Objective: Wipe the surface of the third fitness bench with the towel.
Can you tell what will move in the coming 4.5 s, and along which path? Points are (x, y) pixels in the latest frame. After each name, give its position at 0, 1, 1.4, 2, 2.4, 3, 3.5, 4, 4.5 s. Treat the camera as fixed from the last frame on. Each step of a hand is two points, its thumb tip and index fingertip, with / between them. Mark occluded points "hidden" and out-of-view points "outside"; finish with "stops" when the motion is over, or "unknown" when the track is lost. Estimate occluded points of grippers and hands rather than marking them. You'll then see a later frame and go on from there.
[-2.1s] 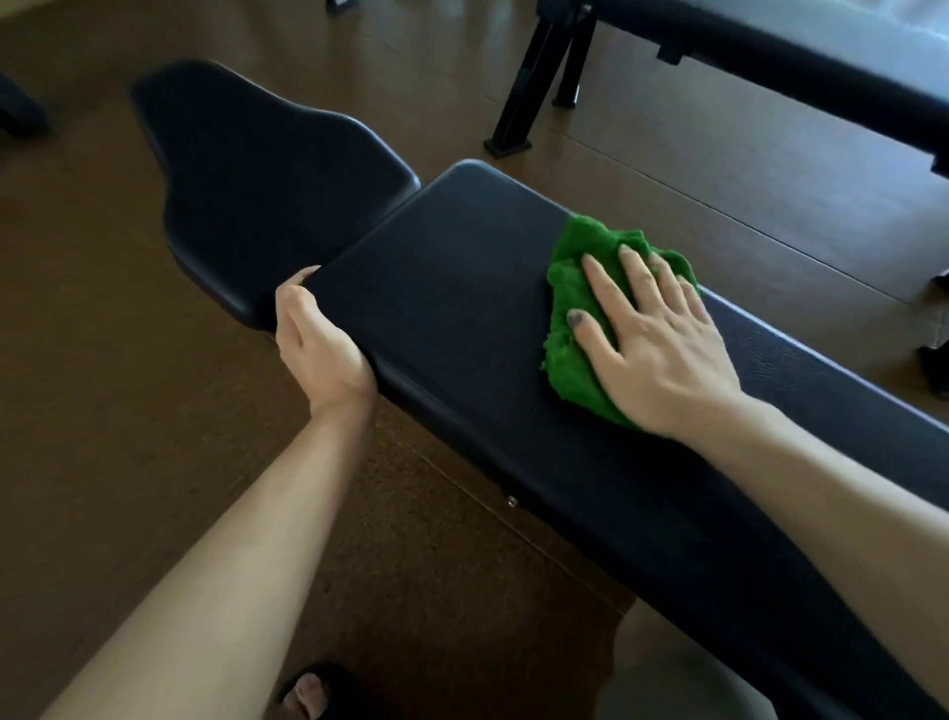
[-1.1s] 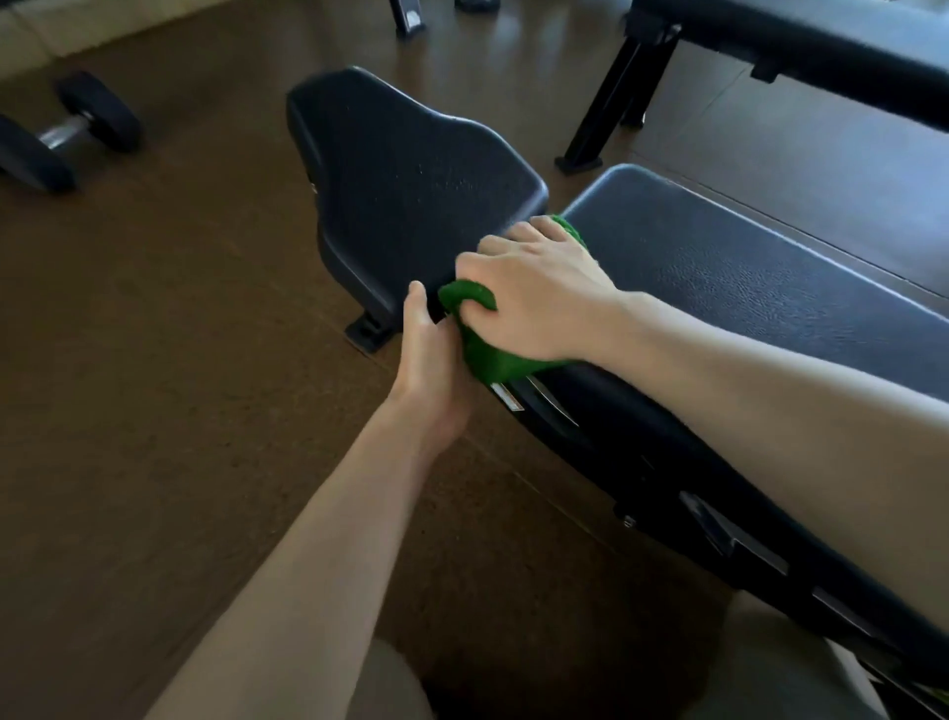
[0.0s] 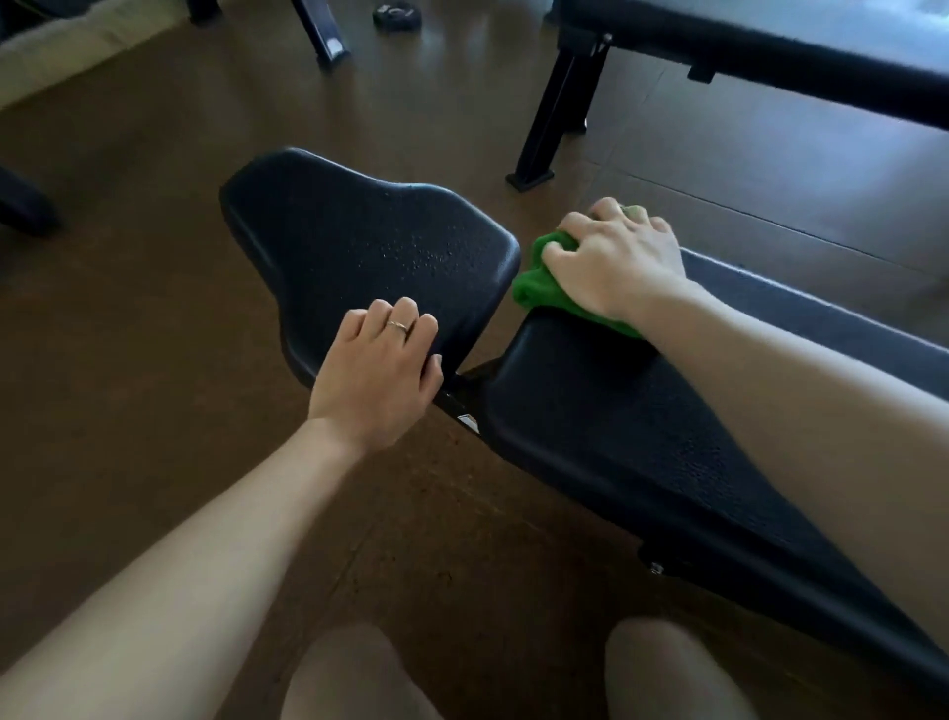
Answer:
green towel: (581, 279) (559, 291) (533, 281) (373, 209) (346, 220) (327, 229) (291, 230) (286, 228) (281, 224)
left hand: (432, 352)/(415, 333) (438, 360)/(417, 341) (439, 351)/(420, 345) (437, 352)/(422, 343) (437, 352)/(424, 352) (240, 161)/(267, 166) (199, 159)/(259, 162) (202, 165)/(269, 168) (213, 166)/(262, 165)
right hand: (553, 241)/(561, 237) (512, 277)/(530, 301) (501, 214)/(524, 258) (335, 189)/(345, 163) (323, 243)/(298, 199) (290, 248)/(289, 195) (251, 281)/(257, 213) (256, 260)/(269, 195) (250, 247)/(267, 184)

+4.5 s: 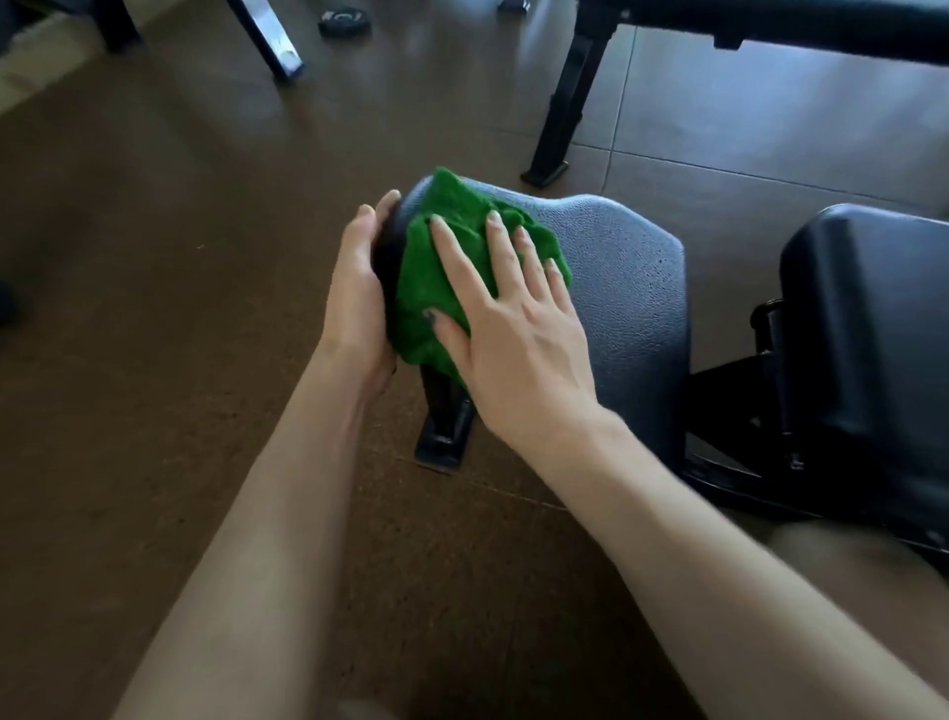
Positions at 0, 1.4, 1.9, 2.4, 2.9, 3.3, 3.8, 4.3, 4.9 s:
green towel: (474, 275) (615, 357) (632, 356) (642, 427) (632, 426) (592, 389) (599, 339) (618, 243) (635, 294)
left hand: (365, 214)/(405, 203) (515, 262)/(430, 207) (523, 296)/(472, 227) (528, 290)/(463, 221) (506, 268)/(467, 224) (457, 263)/(443, 223) stops
right hand: (437, 311)/(449, 227) (608, 334)/(620, 278) (636, 326)/(659, 281) (666, 398)/(705, 352) (612, 449)/(621, 383) (544, 433)/(564, 349) (565, 319)/(577, 260) (633, 193)/(640, 204) (658, 244)/(694, 241)

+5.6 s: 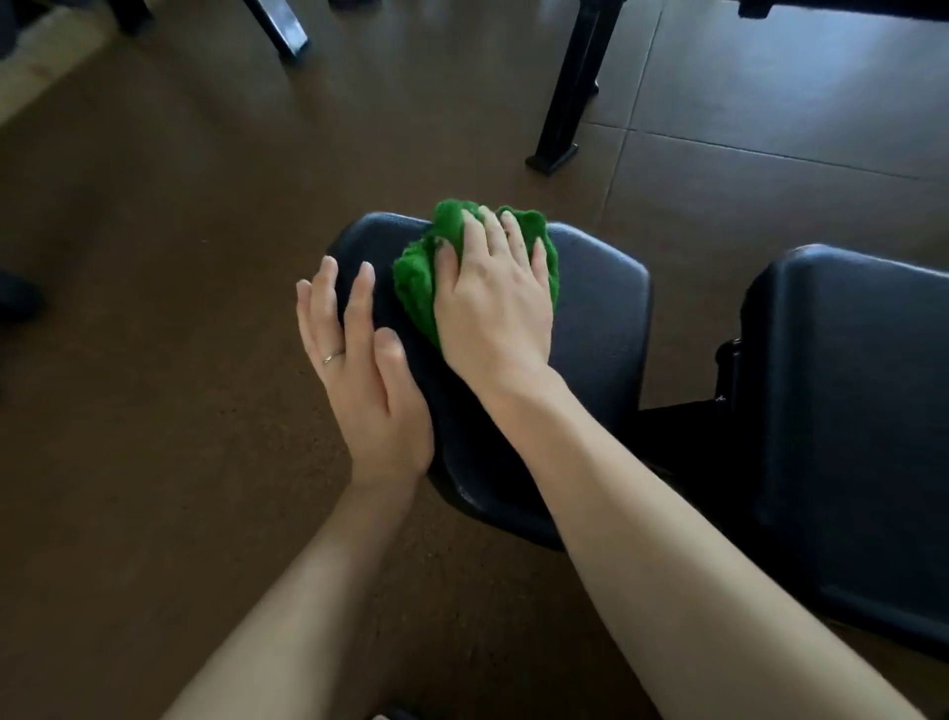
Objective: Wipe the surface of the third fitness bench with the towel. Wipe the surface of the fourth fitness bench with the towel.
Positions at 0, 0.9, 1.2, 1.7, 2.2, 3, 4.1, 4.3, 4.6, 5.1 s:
green towel: (472, 272) hidden hidden hidden hidden outside outside outside outside outside

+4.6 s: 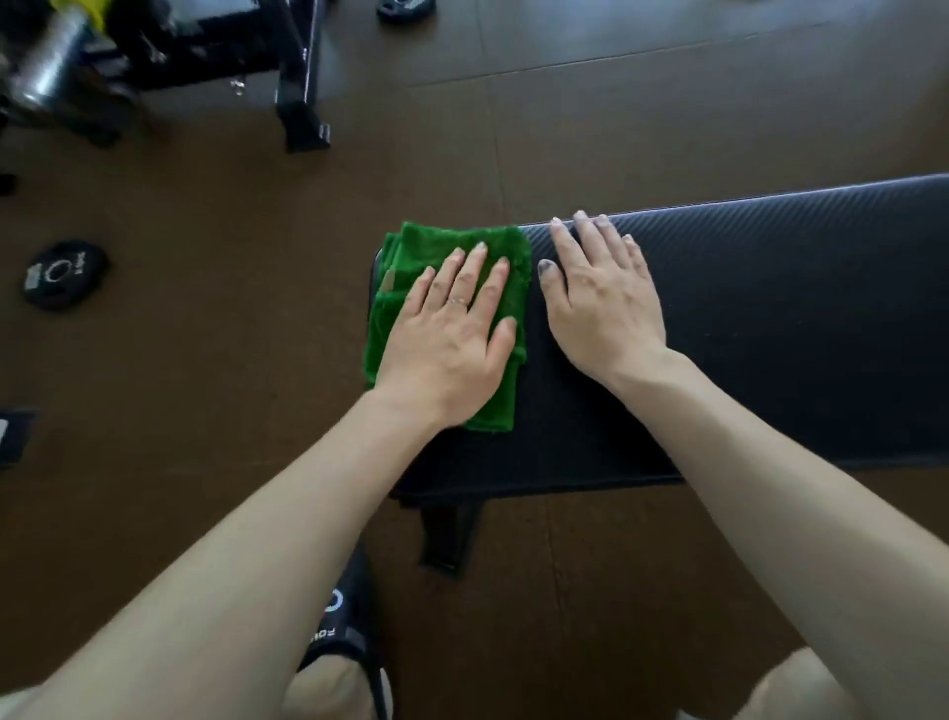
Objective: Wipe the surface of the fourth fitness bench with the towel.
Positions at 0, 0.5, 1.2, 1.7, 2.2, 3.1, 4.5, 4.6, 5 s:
green towel: (448, 319) (465, 418) (452, 370) (411, 311) (408, 335) (501, 425) (591, 282) (588, 268) (443, 276)
left hand: (506, 314)/(495, 256) (528, 424)/(514, 354) (509, 378)/(514, 311) (414, 289)/(393, 246) (404, 295)/(365, 259) (538, 495)/(547, 421) (635, 279)/(659, 247) (637, 256)/(655, 224) (473, 246)/(475, 216)
right hand: (548, 261)/(560, 216) (559, 272)/(564, 235) (561, 271)/(566, 234) (560, 269)/(565, 236) (556, 269)/(563, 234) (682, 319)/(689, 279) (722, 329)/(721, 301) stops

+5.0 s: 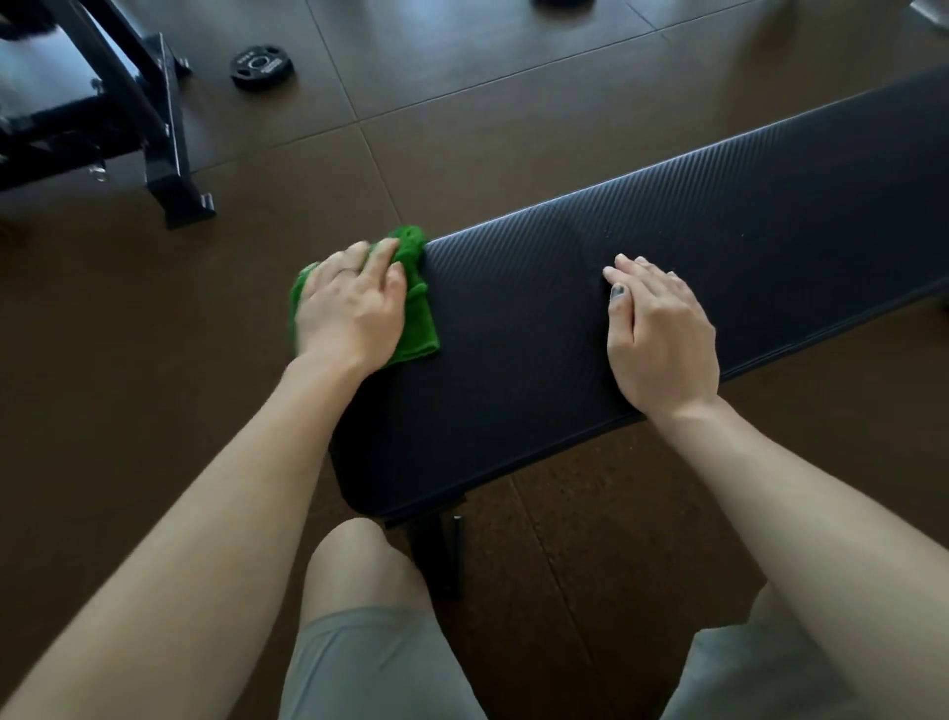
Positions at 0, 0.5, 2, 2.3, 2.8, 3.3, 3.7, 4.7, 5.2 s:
green towel: (371, 301) (500, 265) (645, 352) (652, 340) (679, 284) (644, 305) (629, 224) (541, 234) (640, 202)
left hand: (392, 267)/(386, 241) (546, 253)/(533, 212) (673, 406)/(681, 347) (693, 389)/(696, 331) (732, 280)/(729, 241) (695, 310)/(689, 264) (681, 209)/(667, 173) (577, 186)/(551, 200) (685, 195)/(679, 162)
right hand: (623, 286)/(615, 266) (634, 281)/(625, 262) (784, 225)/(759, 211) (780, 226)/(757, 215) (784, 226)/(761, 210) (780, 226)/(759, 211) (786, 224)/(762, 212) stops

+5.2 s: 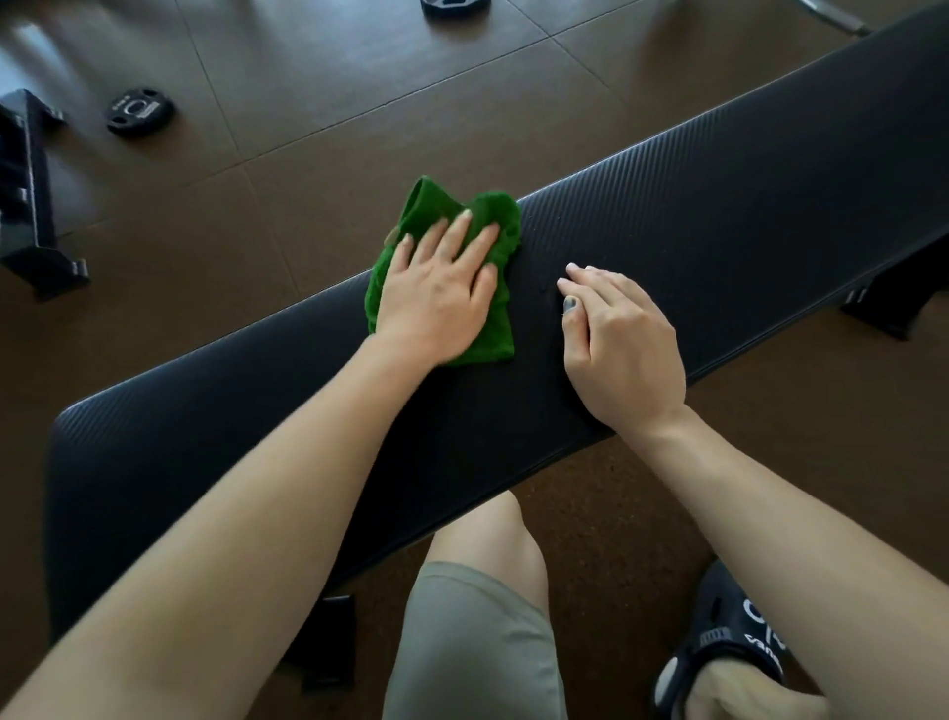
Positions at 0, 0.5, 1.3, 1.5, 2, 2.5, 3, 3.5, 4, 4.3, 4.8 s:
green towel: (445, 272) (485, 334) (570, 259) (547, 370) (586, 340) (606, 354) (632, 361) (717, 304) (716, 308) (717, 315) (790, 266)
left hand: (485, 264)/(484, 223) (533, 338)/(542, 295) (619, 265)/(623, 222) (605, 404)/(615, 348) (650, 367)/(647, 312) (651, 403)/(667, 334) (658, 413)/(681, 349) (780, 326)/(765, 262) (779, 326)/(759, 263) (743, 361)/(746, 295) (846, 298)/(832, 239)
right hand: (579, 298)/(572, 276) (593, 290)/(584, 268) (688, 270)/(673, 274) (691, 273)/(675, 275) (710, 271)/(696, 260) (756, 250)/(729, 257) (790, 282)/(761, 274) (835, 211)/(806, 239) (837, 219)/(808, 243) (831, 225)/(803, 248) (905, 165)/(878, 189)

